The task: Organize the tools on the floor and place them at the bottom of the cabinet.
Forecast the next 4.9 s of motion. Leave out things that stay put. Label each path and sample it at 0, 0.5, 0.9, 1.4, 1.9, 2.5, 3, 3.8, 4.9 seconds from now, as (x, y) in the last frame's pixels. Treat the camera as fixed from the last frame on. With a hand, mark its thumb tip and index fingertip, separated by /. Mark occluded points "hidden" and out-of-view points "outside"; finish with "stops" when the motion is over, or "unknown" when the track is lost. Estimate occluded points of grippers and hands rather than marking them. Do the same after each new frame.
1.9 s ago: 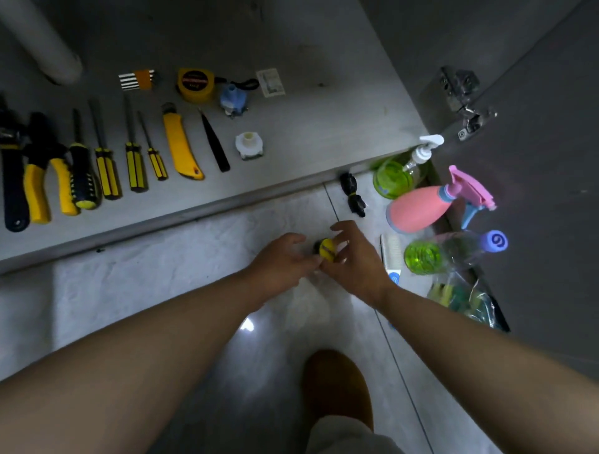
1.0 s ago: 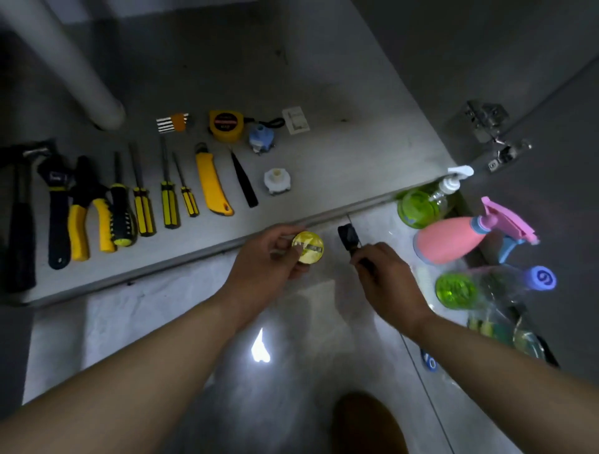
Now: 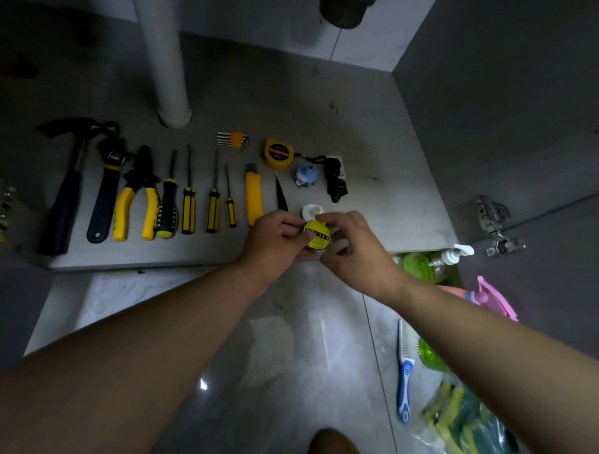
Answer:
yellow-labelled tape roll: (316, 235) (342, 233) (337, 225) stops
blue and white scrub brush: (406, 369) (406, 369) (406, 369) (422, 350) (407, 338) (376, 205) (398, 230) stops
bagged green and yellow sponges: (465, 421) (465, 421) (465, 421) (465, 421) (465, 421) (465, 421) (465, 421) (475, 430) hidden
left hand: (312, 236)/(305, 227) (294, 254)/(305, 245) (300, 272)/(312, 249) (318, 294)/(316, 245) (314, 298)/(320, 244) (326, 300)/(318, 251) (323, 305)/(329, 264) (441, 407)/(441, 401) unknown
right hand: (321, 251)/(317, 221) (332, 236)/(345, 225) (345, 239)/(354, 223) (395, 367)/(424, 361) (382, 349)/(390, 355) (367, 220)/(373, 218) (394, 336)/(390, 327) (467, 422)/(456, 433) unknown

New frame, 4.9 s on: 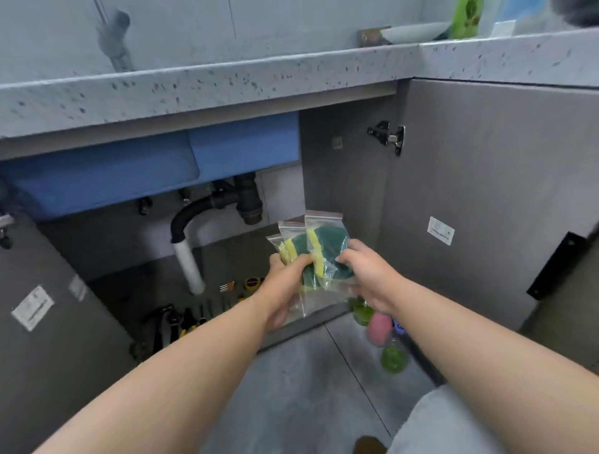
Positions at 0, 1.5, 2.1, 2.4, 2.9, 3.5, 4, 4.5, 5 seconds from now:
bagged green and yellow sponges: (314, 257) (313, 248) (334, 247) (330, 241) (320, 243) stops
green soap pump bottle: (362, 311) (362, 311) (361, 307) (360, 305) (359, 301) (355, 297) (333, 277) (305, 260) (309, 251)
pink spray bottle: (380, 327) (380, 327) (380, 327) (380, 327) (380, 327) (380, 327) (380, 327) (358, 297) (342, 264)
left hand: (315, 252)/(302, 253) (319, 249)/(320, 257) (338, 247)/(329, 246) (335, 238)/(319, 243) (330, 257)/(330, 259) (342, 297)/(337, 278) (338, 288)/(326, 264) (313, 261)/(298, 251) (318, 256)/(304, 244)
right hand: (338, 260)/(329, 249) (329, 253)/(339, 259) (341, 267)/(346, 268) (343, 266)/(347, 263) (365, 288)/(357, 277) (363, 274)/(357, 273) (367, 289)/(374, 277) (354, 273)/(370, 274) (338, 239)/(346, 236)

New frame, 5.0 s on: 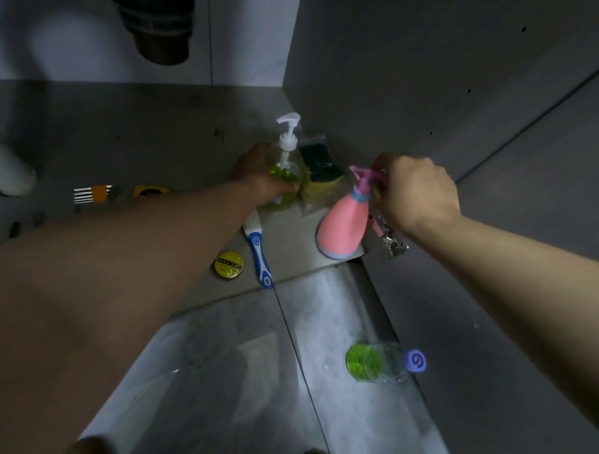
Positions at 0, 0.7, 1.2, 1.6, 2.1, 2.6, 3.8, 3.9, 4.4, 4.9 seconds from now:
green soap pump bottle: (284, 171) (279, 172) (273, 184) stops
clear bottle with purple cap: (382, 361) (382, 361) (381, 373) (348, 327) (306, 214) (305, 206) (301, 218) stops
left hand: (301, 188)/(276, 153) (286, 194)/(260, 167) (297, 281)/(308, 267) (323, 362)/(331, 285) (312, 257)/(296, 211) (306, 243)/(291, 207) (201, 331)/(232, 299) (202, 331)/(231, 299) (202, 322)/(230, 298) (180, 333)/(205, 301)
right hand: (362, 173)/(376, 170) (383, 192)/(401, 165) (400, 384)/(399, 348) (358, 294)/(369, 293) (347, 250)/(359, 233) (331, 293)/(328, 268) (280, 328)/(273, 294) (280, 327)/(271, 289) (277, 310)/(271, 283) (260, 343)/(252, 306)

